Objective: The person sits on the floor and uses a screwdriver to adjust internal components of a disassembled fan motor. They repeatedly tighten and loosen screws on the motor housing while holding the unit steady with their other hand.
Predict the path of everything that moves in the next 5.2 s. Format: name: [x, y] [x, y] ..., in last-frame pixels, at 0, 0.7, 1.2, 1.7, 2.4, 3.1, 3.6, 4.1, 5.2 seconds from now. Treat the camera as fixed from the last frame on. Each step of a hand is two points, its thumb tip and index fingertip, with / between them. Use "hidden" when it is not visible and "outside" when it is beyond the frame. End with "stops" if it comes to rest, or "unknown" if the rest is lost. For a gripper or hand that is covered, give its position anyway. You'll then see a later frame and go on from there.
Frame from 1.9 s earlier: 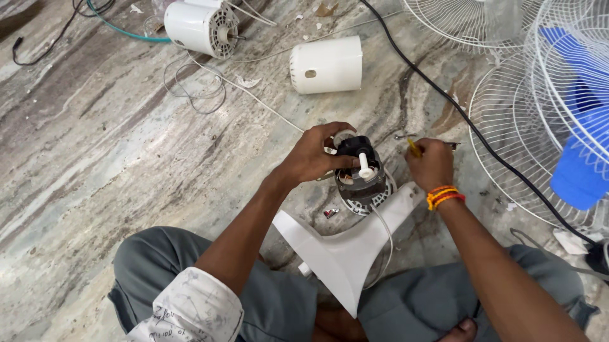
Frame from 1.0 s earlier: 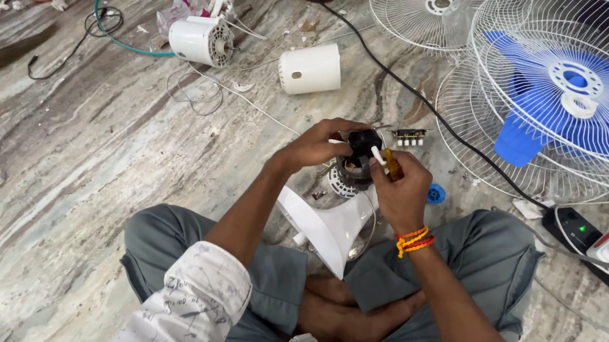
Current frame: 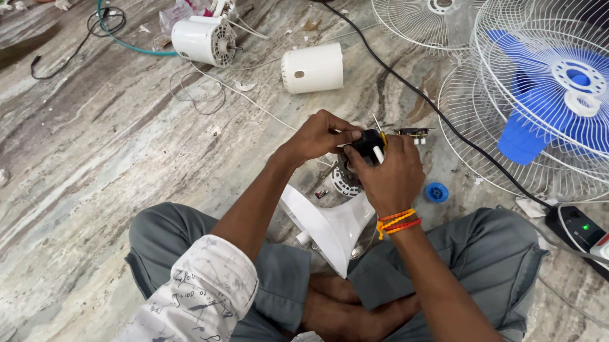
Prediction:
black fan motor: [359, 160] [358, 160] [357, 159] [358, 159] [358, 160] [357, 161] [357, 157] [351, 155] [347, 154]
yellow-handled screwdriver: [383, 137] [385, 138] [391, 140] [393, 143] [397, 147] [398, 160] [404, 184] [393, 169] [395, 168]
black gearbox cover with white oscillation shaft: [375, 149] [376, 149] [378, 148] [380, 148] [383, 151] [387, 164] [396, 167] [388, 161] [384, 163]
left hand: [357, 136]/[362, 133] [361, 134]/[361, 132] [361, 134]/[362, 131] [363, 133]/[362, 131] [365, 135]/[364, 130] [362, 136]/[360, 132] [356, 125]/[358, 125] [348, 126]/[352, 121] [329, 116]/[336, 120]
right hand: [348, 149]/[383, 144] [354, 148]/[383, 146] [351, 151]/[386, 147] [355, 147]/[386, 144] [359, 149]/[392, 149] [363, 168]/[394, 156] [406, 165]/[403, 163] [416, 145]/[389, 159] [406, 146]/[392, 159]

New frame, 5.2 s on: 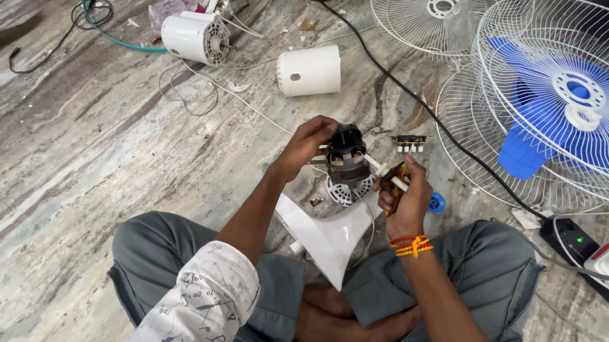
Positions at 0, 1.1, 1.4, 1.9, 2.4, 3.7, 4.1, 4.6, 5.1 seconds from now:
yellow-handled screwdriver: [399, 181] [399, 181] [400, 181] [406, 181] [398, 176] [399, 147] [403, 137] [403, 177] [404, 149]
black gearbox cover with white oscillation shaft: [388, 175] [391, 172] [393, 173] [398, 173] [392, 162] [383, 153] stops
left hand: [331, 124]/[338, 128] [346, 126]/[343, 124] [344, 126]/[337, 114] [340, 136]/[336, 117] [357, 178]/[328, 116] [354, 185]/[336, 126] [352, 184]/[329, 129] [349, 190]/[326, 130] [354, 198]/[333, 132]
right hand: [411, 158]/[396, 171] [413, 157]/[398, 170] [416, 157]/[400, 170] [428, 157]/[403, 173] [425, 150]/[396, 164] [387, 157]/[396, 143] [399, 146]/[403, 135] [399, 181]/[406, 168] [403, 144]/[406, 153]

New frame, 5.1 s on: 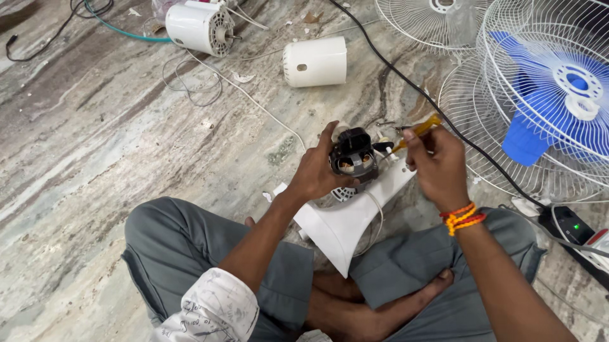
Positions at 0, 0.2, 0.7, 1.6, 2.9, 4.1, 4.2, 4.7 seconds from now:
yellow-handled screwdriver: [407, 139] [403, 136] [396, 136] [381, 129] [393, 130] [406, 138] stops
right hand: [407, 134]/[409, 143] [398, 134]/[402, 142] [393, 134]/[395, 141] [373, 122]/[381, 103] [390, 119]/[397, 106] [398, 135]/[414, 112] [399, 135]/[414, 114] [401, 135]/[418, 117]

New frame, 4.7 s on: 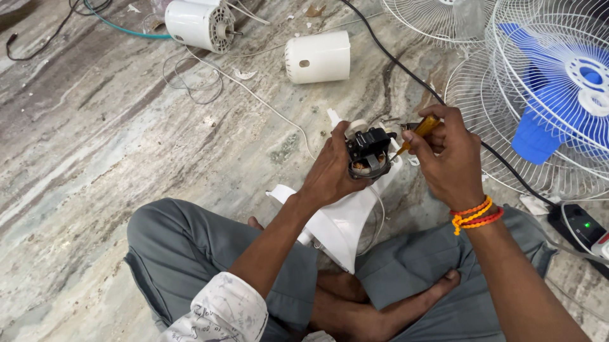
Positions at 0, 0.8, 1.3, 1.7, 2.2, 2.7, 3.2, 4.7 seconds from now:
yellow-handled screwdriver: [415, 137] [415, 136] [412, 138] [408, 140] [396, 146] [400, 152] [406, 136] [400, 143]
right hand: [407, 133]/[424, 114] [406, 132]/[427, 115] [402, 128]/[415, 118] [398, 137]/[406, 128] [424, 103]/[403, 136] [424, 96]/[423, 129] [418, 86]/[414, 111] [429, 80]/[420, 120]

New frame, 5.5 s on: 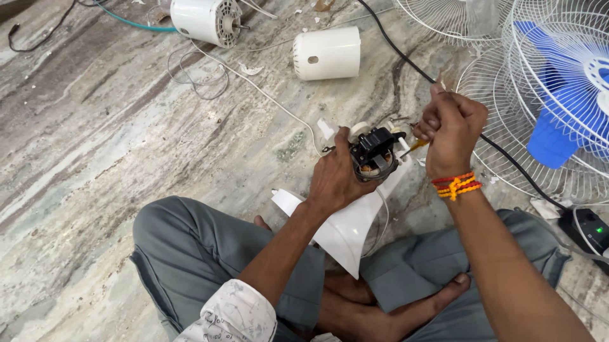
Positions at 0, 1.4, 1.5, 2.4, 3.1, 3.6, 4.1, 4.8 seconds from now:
yellow-handled screwdriver: [419, 143] [417, 150] [417, 151] [406, 147] [402, 147] [405, 138] [411, 141] [418, 131]
right hand: [437, 84]/[438, 118] [446, 87]/[437, 126] [457, 85]/[449, 126] [432, 86]/[432, 121] [407, 94]/[422, 123] [398, 93]/[413, 109] [402, 132]/[418, 126] [410, 111]/[441, 97]

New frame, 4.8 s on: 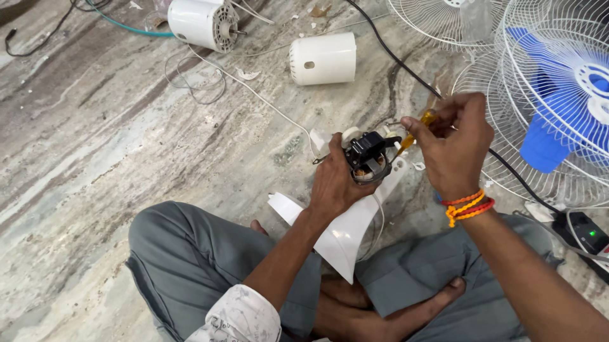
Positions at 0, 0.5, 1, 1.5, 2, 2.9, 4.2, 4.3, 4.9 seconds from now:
right hand: [403, 118]/[433, 104] [403, 124]/[412, 109] [405, 127]/[411, 111] [400, 134]/[413, 116] [403, 126]/[411, 112] [413, 121]/[416, 106] [408, 125]/[411, 107] [406, 126]/[409, 111] [414, 127]/[423, 106]

